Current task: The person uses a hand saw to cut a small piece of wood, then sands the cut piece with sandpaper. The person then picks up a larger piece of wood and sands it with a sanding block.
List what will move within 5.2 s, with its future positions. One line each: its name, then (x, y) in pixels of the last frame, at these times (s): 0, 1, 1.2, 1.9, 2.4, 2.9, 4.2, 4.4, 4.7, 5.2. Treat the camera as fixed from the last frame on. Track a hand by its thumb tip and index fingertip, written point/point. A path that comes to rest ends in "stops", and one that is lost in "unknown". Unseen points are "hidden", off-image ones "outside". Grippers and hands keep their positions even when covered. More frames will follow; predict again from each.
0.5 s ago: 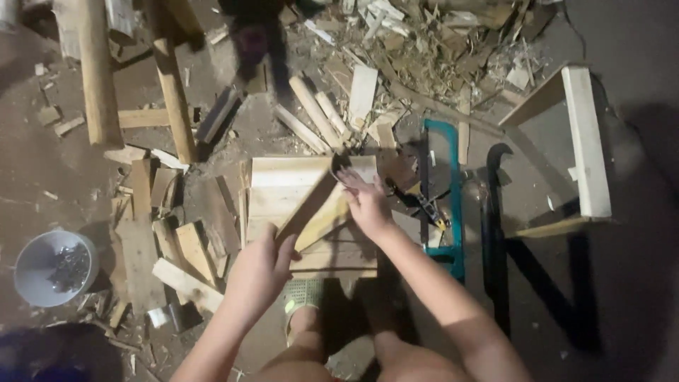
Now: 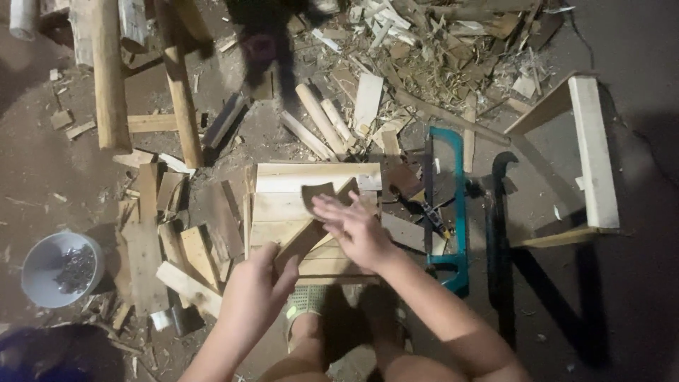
light brown wooden slat: (313, 230) (316, 228) (320, 227) (320, 229) (315, 228) (317, 227) (327, 220) (322, 227) (330, 224) (328, 231)
piece of sandpaper: (321, 201) (338, 182) (348, 176) (329, 196) (317, 201) (316, 210) (308, 216) (355, 185) (307, 229) (322, 228)
left hand: (293, 266)/(283, 264) (298, 262)/(285, 263) (302, 263)/(291, 267) (299, 268)/(288, 268) (294, 266)/(280, 268) (291, 271)/(279, 268) (293, 263)/(287, 257) (292, 262)/(280, 266) (294, 260)/(287, 259) (291, 267)/(289, 251)
right hand: (326, 222)/(313, 214) (352, 188)/(334, 190) (350, 187)/(365, 159) (344, 214)/(326, 206) (329, 224)/(321, 217) (326, 234)/(321, 228) (318, 241)/(311, 235) (361, 205)/(354, 197) (322, 253)/(315, 247) (336, 257)/(331, 249)

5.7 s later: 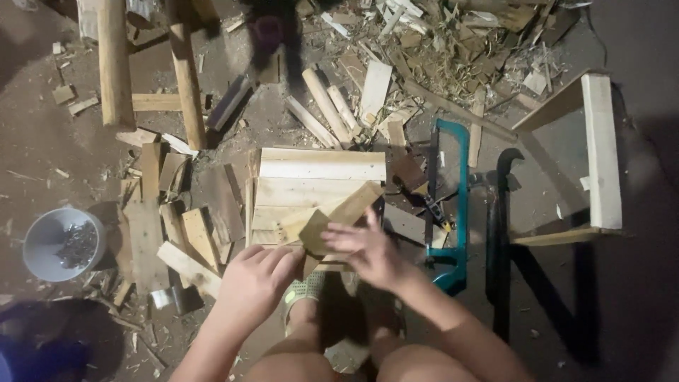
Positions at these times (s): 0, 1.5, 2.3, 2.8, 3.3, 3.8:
light brown wooden slat: (339, 221) (332, 225) (328, 226) (327, 223) (256, 188) (217, 235)
piece of sandpaper: (317, 233) (384, 186) (424, 195) (417, 232) stops
left hand: (299, 268)/(297, 250) (288, 275)/(293, 247) (278, 263)/(283, 252) (260, 245)/(275, 244) (216, 251)/(215, 243) (193, 279)/(191, 277)
right hand: (334, 250)/(332, 248) (378, 210)/(369, 196) (425, 204)/(423, 200) (433, 220)/(436, 223) (421, 236)/(430, 232) (426, 239)/(435, 231)

